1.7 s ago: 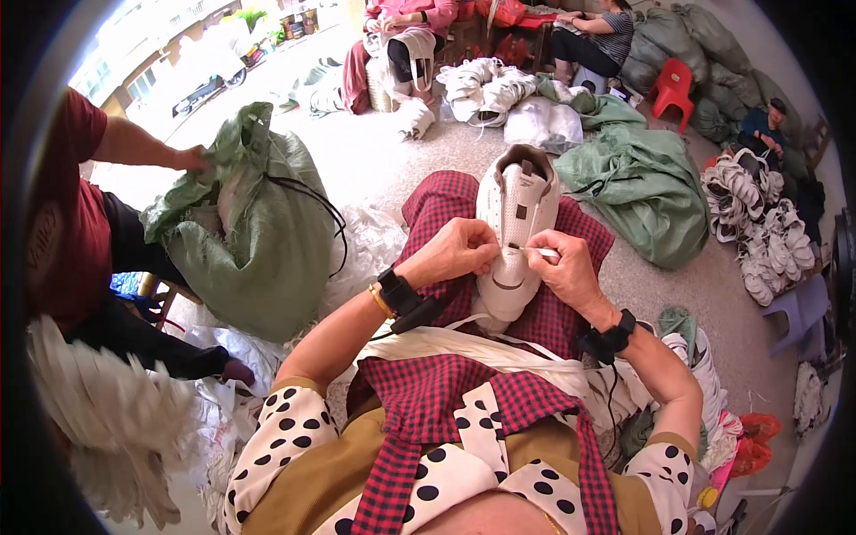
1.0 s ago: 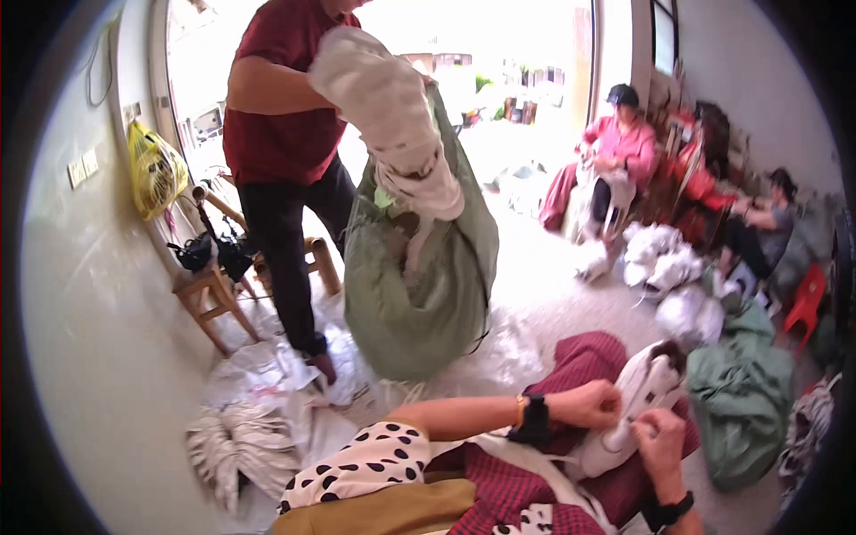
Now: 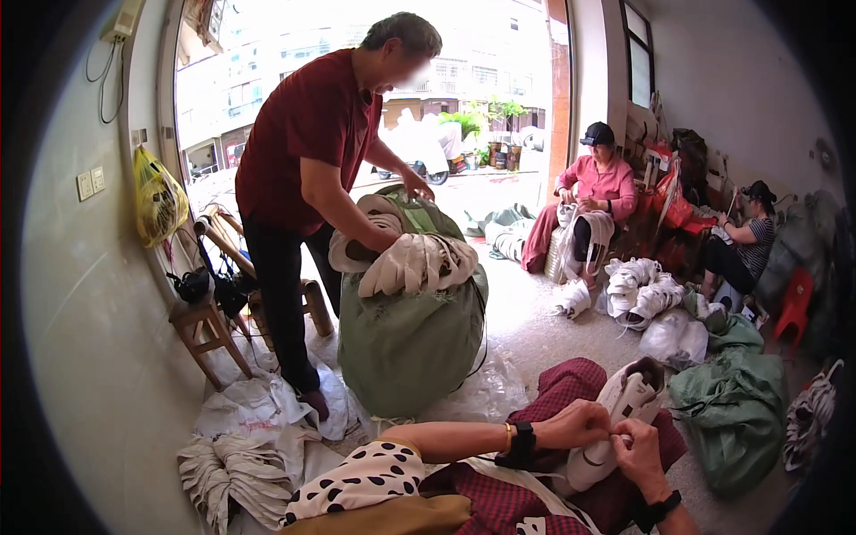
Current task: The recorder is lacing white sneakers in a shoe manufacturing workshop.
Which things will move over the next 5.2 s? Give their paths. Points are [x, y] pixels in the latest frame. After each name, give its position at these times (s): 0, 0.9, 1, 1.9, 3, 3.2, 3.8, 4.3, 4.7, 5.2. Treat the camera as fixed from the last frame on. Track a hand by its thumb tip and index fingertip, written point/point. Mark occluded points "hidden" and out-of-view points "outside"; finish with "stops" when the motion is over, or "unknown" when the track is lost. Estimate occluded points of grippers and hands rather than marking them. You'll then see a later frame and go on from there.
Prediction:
white shoelace: [615, 436] [602, 430] [622, 431] [602, 433] [609, 438] [609, 435] [600, 436] [582, 422] [571, 419] [568, 422]
left hand: [602, 436]/[601, 429] [526, 353]/[531, 345] [566, 383]/[570, 377] [579, 415]/[567, 412] [593, 424]/[586, 420] [591, 429]/[591, 418] [553, 414]/[560, 408] [408, 336]/[412, 334] [346, 315]/[347, 314] [350, 317]/[353, 303]
right hand: [614, 437]/[618, 434] [664, 455]/[665, 453] [703, 456]/[703, 454] [620, 440]/[625, 448] [626, 443]/[630, 454] [628, 442]/[634, 444] [628, 459]/[629, 455] [732, 519]/[731, 513] [749, 513]/[753, 500] [736, 472]/[744, 453]

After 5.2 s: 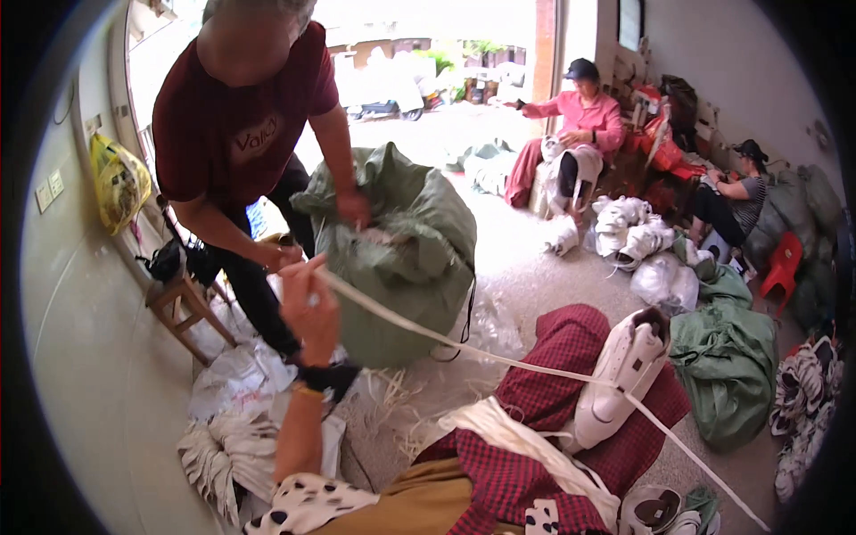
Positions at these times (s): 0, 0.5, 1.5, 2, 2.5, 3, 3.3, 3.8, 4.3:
white shoelace: [575, 377] [612, 380] [604, 382] [608, 386] [625, 384] [613, 376] stops
left hand: [321, 276]/[322, 260] [587, 331]/[595, 325] [589, 371]/[593, 368] [592, 372]/[594, 369] [599, 374]/[614, 370] [587, 368]/[595, 364] [592, 376]/[598, 367] [593, 366]/[598, 363] [608, 368]/[609, 354]
right hand: [735, 428]/[742, 410] [672, 370]/[671, 362] [623, 388]/[632, 390] [622, 395]/[632, 394] [637, 395]/[642, 373] [632, 394]/[628, 378] [629, 398]/[624, 383] [628, 383]/[633, 375] [641, 335]/[640, 343]

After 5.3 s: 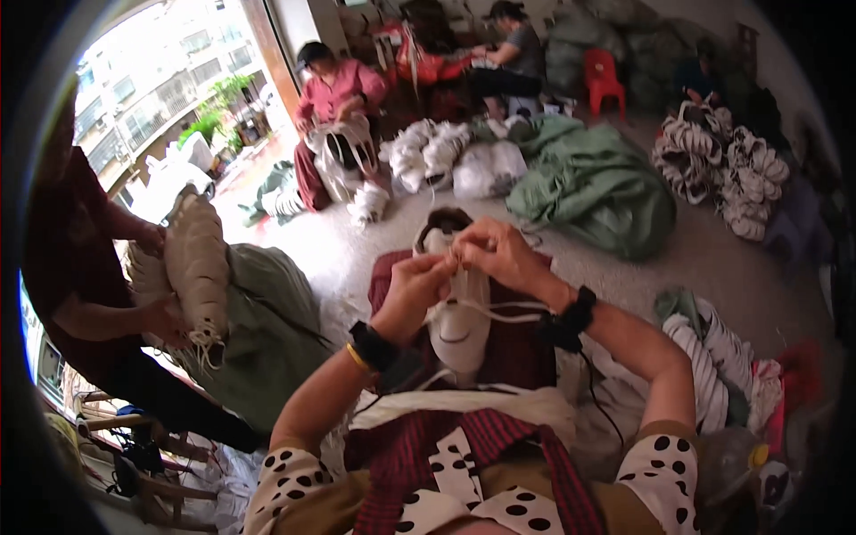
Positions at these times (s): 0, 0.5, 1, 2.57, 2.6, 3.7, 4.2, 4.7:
white sneaker: [455, 294] [453, 299] [454, 291] [463, 293] [463, 294] [482, 292] [460, 280] [462, 290]
white shoelace: [461, 302] [435, 302] [421, 266] [463, 290] [462, 292] [478, 284] [437, 239] [432, 239]
left hand: [450, 257]/[461, 271] [369, 171]/[380, 168] [270, 40]/[271, 44] [370, 187]/[363, 163] [397, 240]/[398, 214] [421, 232]/[403, 187] [574, 255]/[580, 180] [591, 249]/[596, 170]
right hand: [462, 249]/[460, 254] [462, 266]/[465, 268] [491, 304]/[486, 290] [434, 211]/[445, 230] [442, 209]/[451, 231] [472, 226]/[467, 230] [452, 214]/[461, 226] [447, 211]/[459, 228]

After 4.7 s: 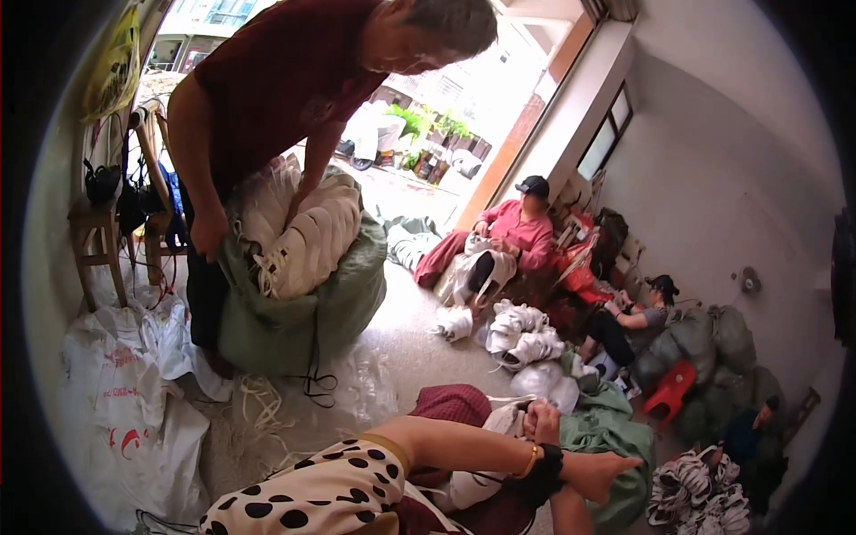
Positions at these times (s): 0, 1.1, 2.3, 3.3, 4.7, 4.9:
white shoelace: [511, 407] [518, 416] [514, 413] [506, 452] [501, 454] [499, 455]
left hand: [597, 496]/[641, 455] [600, 510]/[643, 480] [594, 486]/[637, 449] [493, 440]/[488, 436] [486, 444]/[482, 436] [480, 451]/[476, 443]

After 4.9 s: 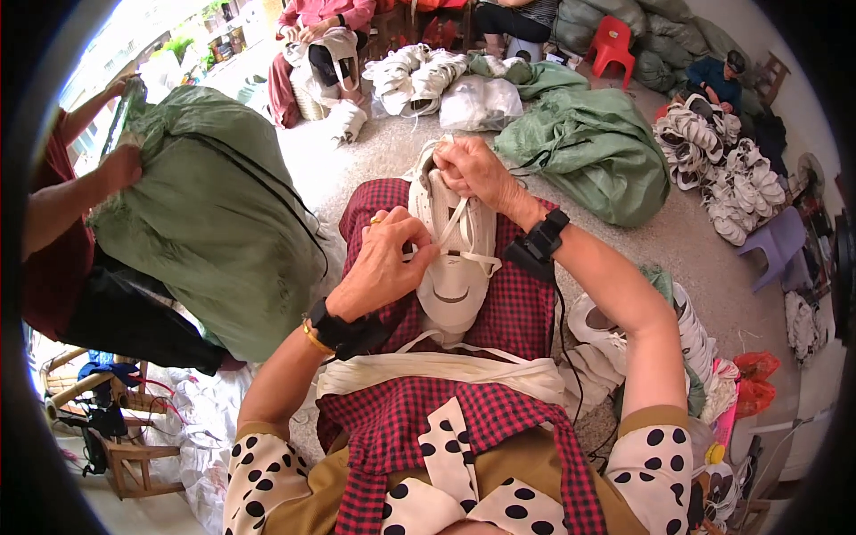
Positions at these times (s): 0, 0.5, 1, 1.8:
white shoelace: [455, 238] [447, 214] [453, 206] [456, 206]
left hand: [430, 250]/[418, 246] [443, 313]/[459, 288] [437, 251]/[439, 241] [441, 255]/[440, 249]
right hand: [440, 148]/[445, 174] [407, 112]/[425, 113] [452, 126]/[459, 148] [479, 255]/[481, 248]

